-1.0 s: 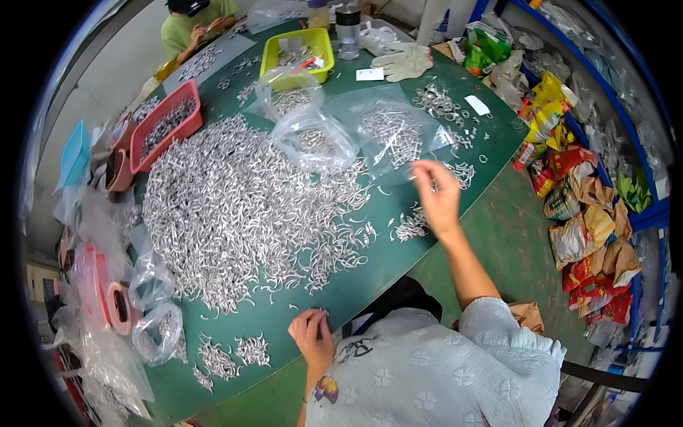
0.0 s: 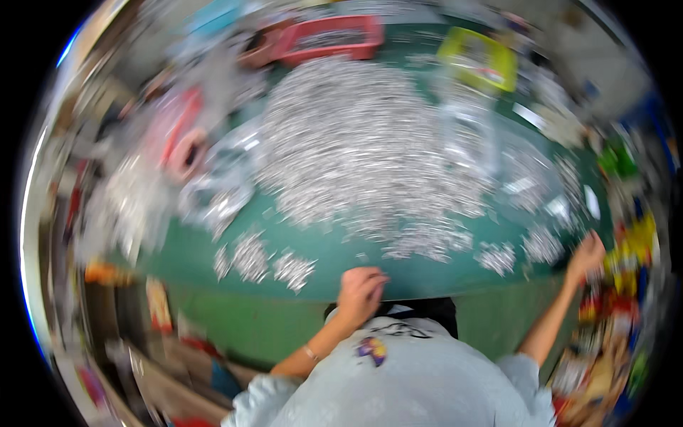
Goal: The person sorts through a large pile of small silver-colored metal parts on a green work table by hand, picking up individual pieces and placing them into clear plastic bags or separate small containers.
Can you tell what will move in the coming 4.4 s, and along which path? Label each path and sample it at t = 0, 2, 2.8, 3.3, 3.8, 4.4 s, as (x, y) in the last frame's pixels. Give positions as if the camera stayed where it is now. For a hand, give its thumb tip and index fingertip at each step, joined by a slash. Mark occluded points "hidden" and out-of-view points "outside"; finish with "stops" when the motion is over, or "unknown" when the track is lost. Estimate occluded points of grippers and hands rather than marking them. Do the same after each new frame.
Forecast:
small silver metal ring: hidden (578, 248) (573, 249) (576, 248) (576, 244) (526, 82)
right hand: (590, 236)/(592, 232) (579, 255)/(585, 251) (567, 252)/(571, 256) (580, 254)/(580, 252) (576, 242)/(574, 244) (532, 86)/(527, 89)

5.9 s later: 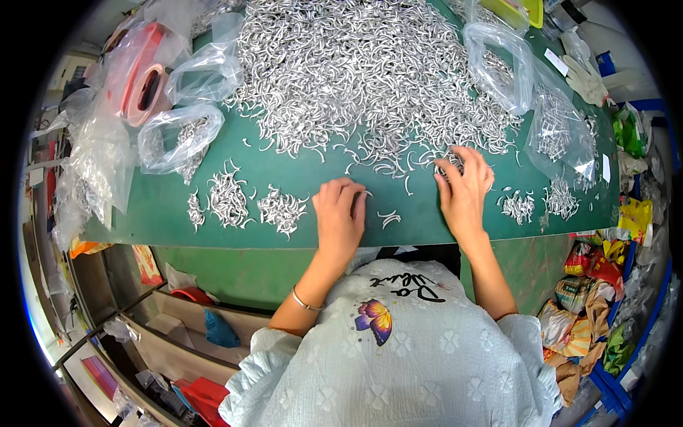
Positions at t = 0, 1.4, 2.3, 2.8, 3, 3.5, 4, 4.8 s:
small bunch of curved silver metal parts: (390, 219) (392, 223) (393, 223) (393, 223) (394, 222) (396, 223) (391, 224) (401, 230)
left hand: (362, 196)/(362, 185) (390, 228)/(391, 214) (390, 227)/(391, 215) (390, 227)/(391, 215) (390, 228)/(391, 214) (390, 228)/(393, 217) (386, 229)/(390, 218) (380, 236)/(383, 224)
right hand: (438, 179)/(438, 164) (410, 167)/(402, 159) (440, 146)/(441, 138) (410, 164)/(412, 153) (404, 160)/(407, 149) (401, 167)/(401, 153) (399, 185)/(389, 163) (363, 197)/(361, 164)

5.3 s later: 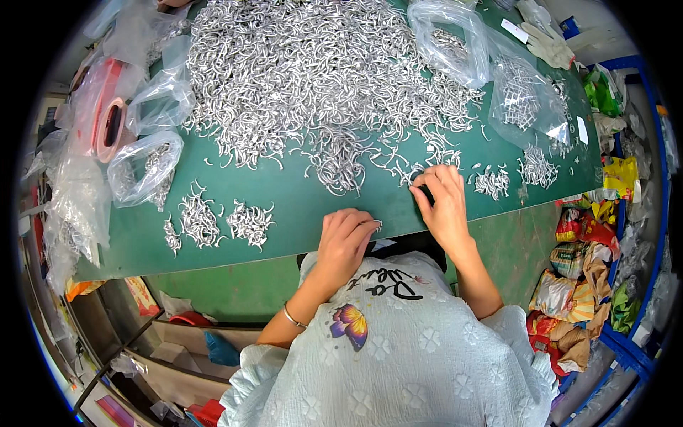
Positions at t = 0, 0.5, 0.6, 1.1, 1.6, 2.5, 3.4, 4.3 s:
left hand: (370, 232)/(376, 224) (370, 232)/(376, 224) (371, 232)/(375, 223) (375, 230)/(380, 217) stops
right hand: (415, 188)/(419, 184) (435, 161)/(436, 158) (433, 161)/(436, 157) (408, 206)/(410, 201) (411, 187)/(429, 154) (384, 188)/(377, 170) (420, 166)/(423, 162) (432, 156)/(439, 149)

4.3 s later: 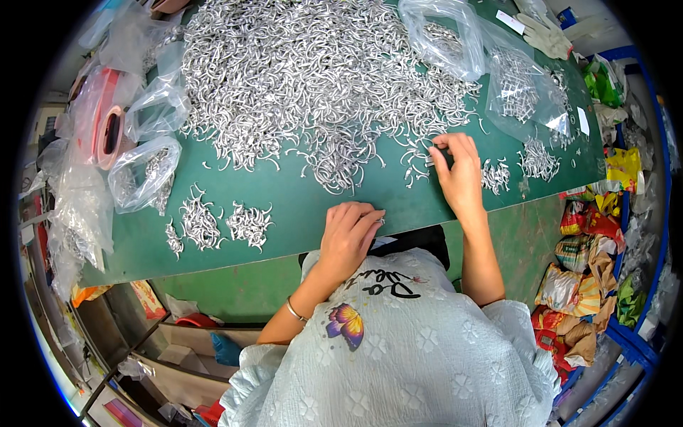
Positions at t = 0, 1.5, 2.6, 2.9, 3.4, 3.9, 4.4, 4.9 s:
left hand: (377, 225)/(381, 212) (377, 225)/(381, 213) (384, 223)/(392, 206) (383, 225)/(391, 212) (383, 225)/(389, 213) (383, 224)/(388, 209) (367, 253)/(380, 249) (357, 230)/(380, 231)
right hand: (430, 152)/(437, 145) (424, 152)/(429, 148) (428, 161)/(433, 156) (424, 174)/(430, 161) (437, 153)/(440, 145) (416, 161)/(422, 161) (385, 209)/(386, 197) (371, 255)/(367, 242)

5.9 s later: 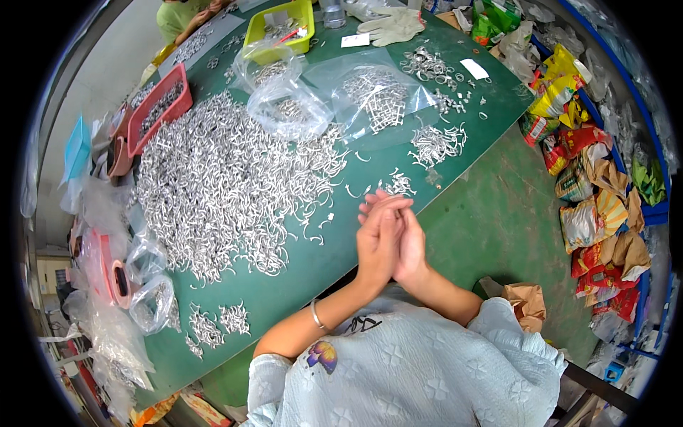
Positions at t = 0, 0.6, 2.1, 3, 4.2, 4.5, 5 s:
left hand: (387, 212)/(404, 205) (357, 222)/(367, 209) (273, 257)/(266, 245) (287, 252)/(278, 233) (241, 191)/(219, 170) (244, 187)/(221, 167) (239, 191)/(216, 169)
right hand: (400, 203)/(377, 197) (452, 109)/(446, 112) (288, 244)/(275, 234) (301, 209)/(290, 176) (250, 205)/(234, 163) stops

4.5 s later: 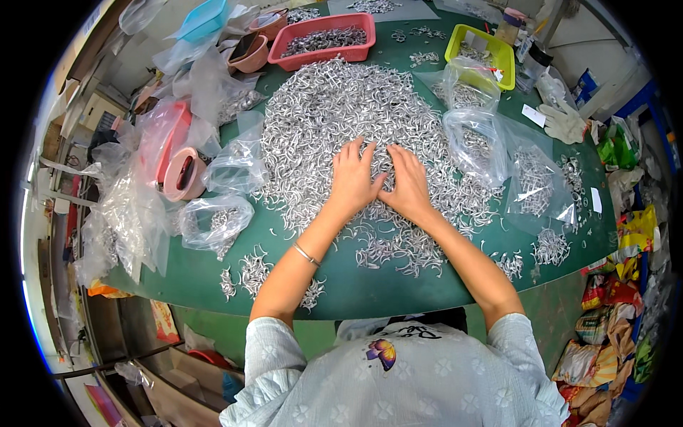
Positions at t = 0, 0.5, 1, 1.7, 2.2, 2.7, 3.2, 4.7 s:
left hand: (382, 175)/(374, 143) (377, 176)/(368, 142) (375, 177)/(373, 145) (375, 181)/(380, 151) (376, 190)/(385, 158) (372, 195)/(381, 168) (359, 232)/(372, 217) (365, 251)/(378, 234)
right hand: (379, 186)/(390, 147) (377, 189)/(388, 150) (382, 190)/(391, 155) (383, 200)/(397, 158) (381, 210)/(397, 171) (383, 211)/(395, 177) (390, 247)/(386, 239) (373, 172)/(363, 160)

